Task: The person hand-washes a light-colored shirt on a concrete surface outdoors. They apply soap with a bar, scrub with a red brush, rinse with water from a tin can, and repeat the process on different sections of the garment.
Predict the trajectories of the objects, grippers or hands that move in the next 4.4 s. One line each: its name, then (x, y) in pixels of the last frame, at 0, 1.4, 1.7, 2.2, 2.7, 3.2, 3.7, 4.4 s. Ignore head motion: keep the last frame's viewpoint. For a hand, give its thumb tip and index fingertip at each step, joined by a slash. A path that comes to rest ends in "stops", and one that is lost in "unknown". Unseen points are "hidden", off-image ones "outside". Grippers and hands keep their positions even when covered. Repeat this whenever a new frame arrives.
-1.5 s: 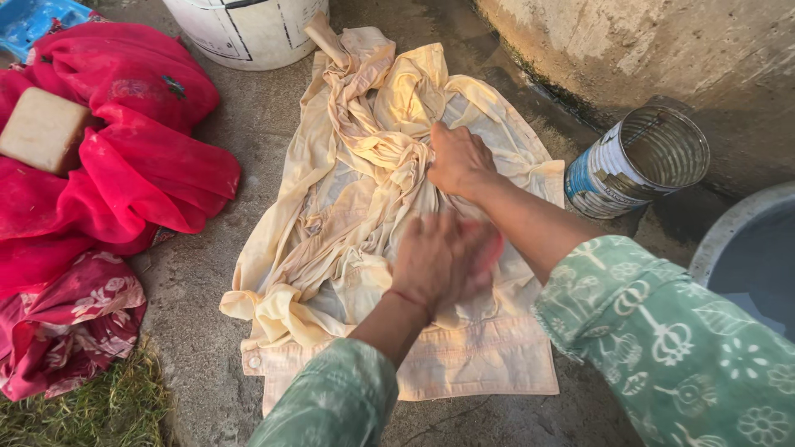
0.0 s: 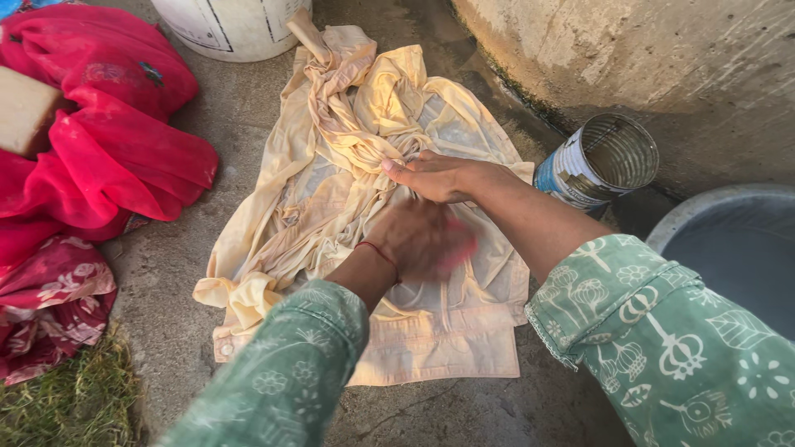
red scrub brush: (452, 245) (291, 186) (365, 208) (380, 215) (386, 239) (406, 240) (404, 282) (410, 282)
pale peach shirt: (379, 230) (386, 227) (384, 226) (378, 227) (382, 224) (374, 214) (376, 223) (371, 223)
left hand: (456, 271)/(484, 237) (309, 215)/(298, 158) (373, 240)/(391, 186) (388, 247)/(402, 187) (377, 275)/(411, 214) (401, 269)/(395, 217) (402, 311)/(411, 260) (398, 304)/(423, 252)
right hand: (385, 167)/(404, 173) (390, 207)/(405, 133) (414, 177)/(389, 157) (406, 191)/(393, 171) (389, 195)/(381, 165) (374, 160)/(390, 157) (366, 169)/(408, 161) (366, 163)/(397, 170)

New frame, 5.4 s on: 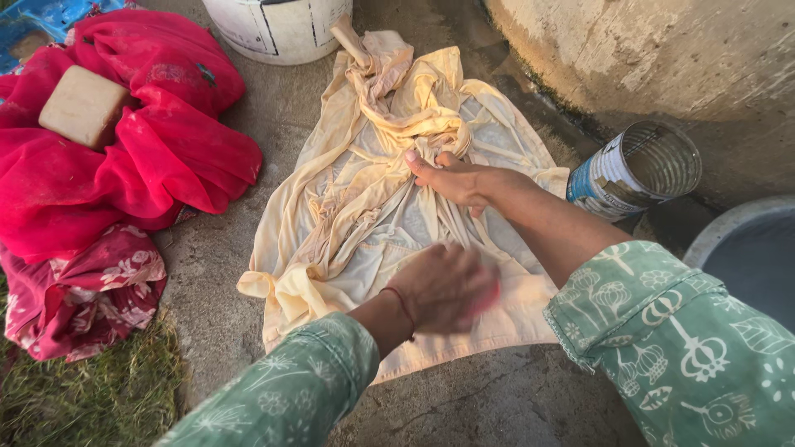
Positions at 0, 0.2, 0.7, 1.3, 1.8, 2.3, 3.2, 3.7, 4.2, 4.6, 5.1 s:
red scrub brush: (479, 294) (467, 237) (484, 297) (380, 211) (406, 281) (393, 280) (382, 239) (437, 293) (421, 234) (383, 212) (388, 262)
left hand: (465, 292)/(474, 250) (466, 273)/(470, 233) (462, 303)/(481, 253) (397, 247)/(386, 198) (397, 293)/(404, 234) (383, 310)/(404, 256) (395, 269)/(370, 207) (428, 293)/(431, 228) (434, 268)/(422, 212) (410, 238)/(376, 191) (299, 245)/(303, 227)
right hand: (408, 155)/(437, 167) (412, 159)/(431, 172) (410, 164)/(422, 188) (410, 185)/(422, 179) (402, 232)/(413, 181) (402, 233)/(417, 178) (404, 233)/(420, 184) (442, 216)/(420, 191) (454, 213)/(418, 186) (449, 216)/(422, 185) (347, 280)/(379, 194)

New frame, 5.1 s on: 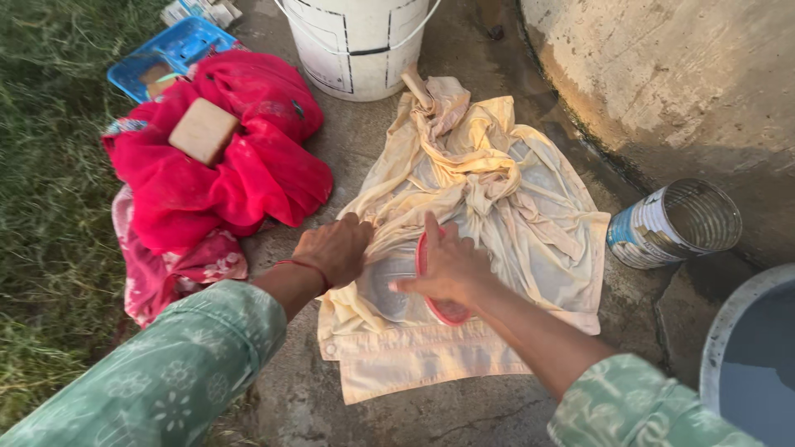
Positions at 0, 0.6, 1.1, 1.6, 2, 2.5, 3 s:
red scrub brush: (440, 278) (428, 217) (406, 211) (416, 221) (426, 217) (400, 267) (415, 233)
pale peach shirt: (462, 246) (447, 252) (446, 249) (456, 243) stops
left hand: (361, 255)/(365, 240) (326, 188)/(317, 175) (357, 244)/(352, 233) (353, 252)/(352, 230) (348, 248)/(349, 243) (343, 247)/(347, 247) (348, 253)/(350, 249)
right hand: (403, 291)/(435, 216) (448, 252)/(419, 190) (414, 234)/(383, 180) (412, 244)/(397, 185) (414, 230)/(421, 176) (396, 289)/(384, 224) (413, 261)/(406, 200)

